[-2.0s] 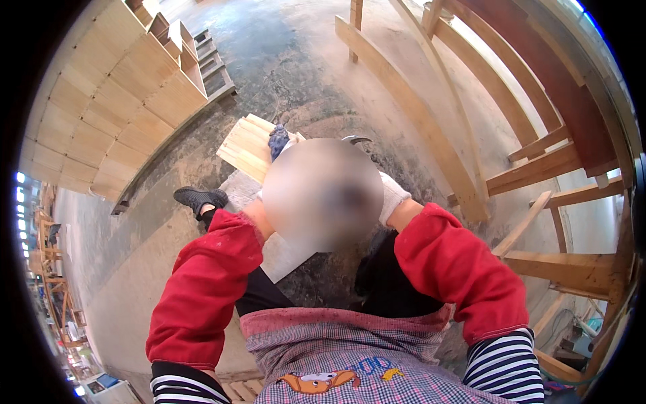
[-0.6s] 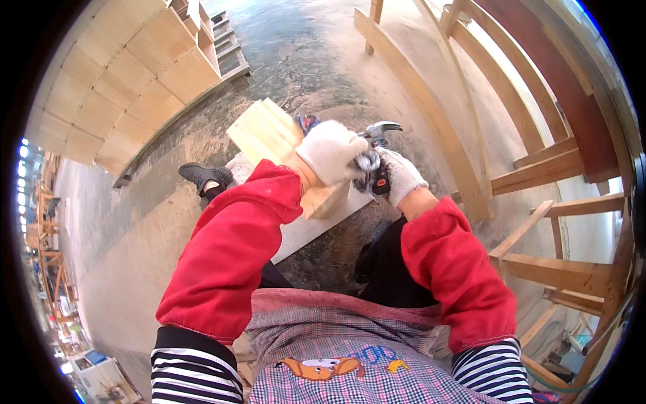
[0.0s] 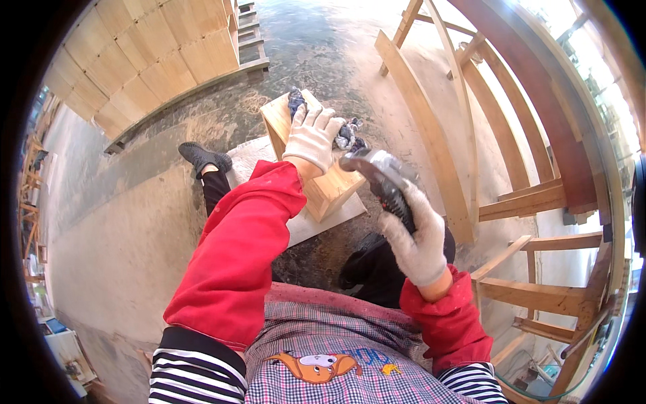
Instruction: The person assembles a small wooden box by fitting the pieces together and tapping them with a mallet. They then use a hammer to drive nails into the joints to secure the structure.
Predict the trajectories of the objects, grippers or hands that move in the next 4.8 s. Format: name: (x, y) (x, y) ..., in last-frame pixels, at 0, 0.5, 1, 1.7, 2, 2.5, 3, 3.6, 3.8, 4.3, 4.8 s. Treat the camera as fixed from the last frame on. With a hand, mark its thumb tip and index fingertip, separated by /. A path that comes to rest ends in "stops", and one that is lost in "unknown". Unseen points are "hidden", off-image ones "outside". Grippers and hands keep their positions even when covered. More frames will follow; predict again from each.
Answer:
claw hammer with black handle: (388, 192) (366, 204) (357, 202) (362, 207) (379, 195) (374, 201) (394, 180) (390, 189) (411, 175) (416, 177) (389, 145)
blue patterned rag: (325, 123) (332, 127) (330, 129) (331, 130) (332, 130) (331, 130) (325, 131) (329, 128) (325, 132) (254, 184) (293, 172)
left hand: (340, 150)/(340, 119) (340, 153)/(342, 120) (335, 151)/(337, 120) (337, 153)/(339, 122) (334, 151)/(337, 122) (334, 153)/(336, 123) (331, 149)/(334, 120) (333, 150)/(336, 123) (333, 149)/(336, 123) (257, 181)/(255, 173) (291, 143)/(278, 138)
right hand: (381, 217)/(391, 182) (363, 221)/(366, 195) (355, 217)/(361, 196) (364, 220)/(372, 194) (370, 214)/(376, 188) (373, 210)/(379, 194) (389, 196)/(397, 179) (390, 200)/(397, 186) (404, 188)/(412, 175) (412, 175)/(411, 176) (380, 160)/(387, 142)

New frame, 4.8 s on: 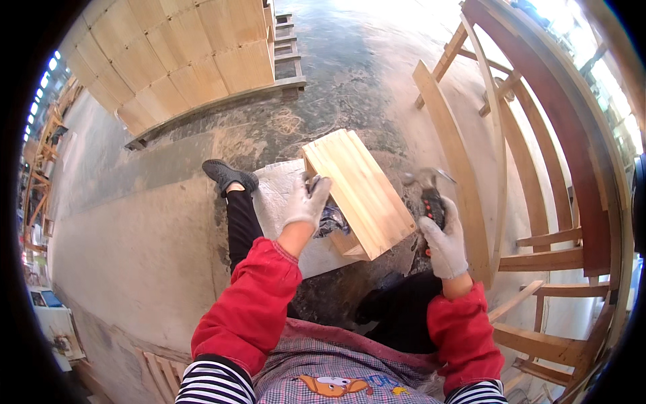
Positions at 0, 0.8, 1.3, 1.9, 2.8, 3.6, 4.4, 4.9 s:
small wooden box: (355, 196) (357, 200) (354, 200) (359, 199) (356, 193) (340, 192) (334, 188) (327, 247)
claw hammer with black handle: (432, 204) (338, 151) (347, 135) (359, 142) (370, 136) (429, 231) (444, 235) (387, 253)
blue patterned rag: (327, 212) (342, 215) (339, 217) (340, 217) (339, 217) (327, 272) (319, 231) (272, 219)
left hand: (330, 183)/(314, 173) (348, 188)/(341, 187) (344, 186)/(342, 188) (345, 183)/(341, 185) (343, 181)/(337, 182) (339, 263)/(325, 235) (331, 212)/(322, 205) (285, 212)/(290, 200)
right hand: (422, 219)/(430, 199) (336, 158)/(342, 141) (343, 142)/(351, 128) (355, 147)/(364, 135) (363, 136)/(371, 130) (424, 243)/(429, 226) (443, 225)/(439, 225) (383, 243)/(374, 237)

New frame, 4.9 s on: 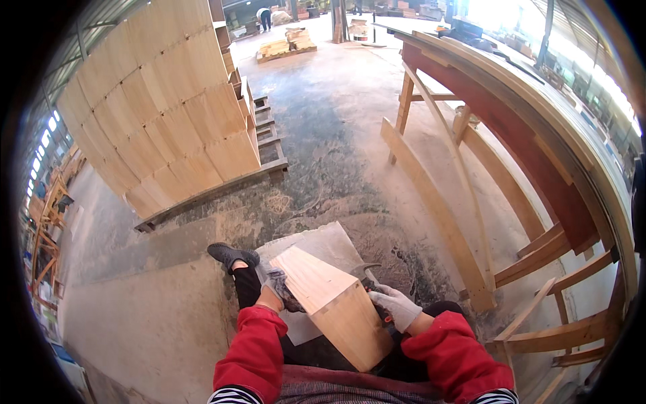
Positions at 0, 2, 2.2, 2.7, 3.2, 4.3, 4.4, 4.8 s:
small wooden box: (333, 305) (314, 281) (321, 278) stops
claw hammer with black handle: (378, 298) (388, 292) (376, 313) (381, 310) (363, 322) (368, 324) (359, 326) (354, 326)
blue patterned rag: (283, 288) (306, 256) stops
left hand: (293, 280)/(297, 270) (341, 259)/(341, 242) (351, 260)/(346, 241) stops
right hand: (371, 290)/(366, 287) (381, 311)/(387, 285) (376, 330)/(379, 304) (381, 328)/(384, 301) (367, 336)/(366, 312) (357, 345)/(363, 317) (358, 342)/(364, 323) (354, 341)/(360, 324)

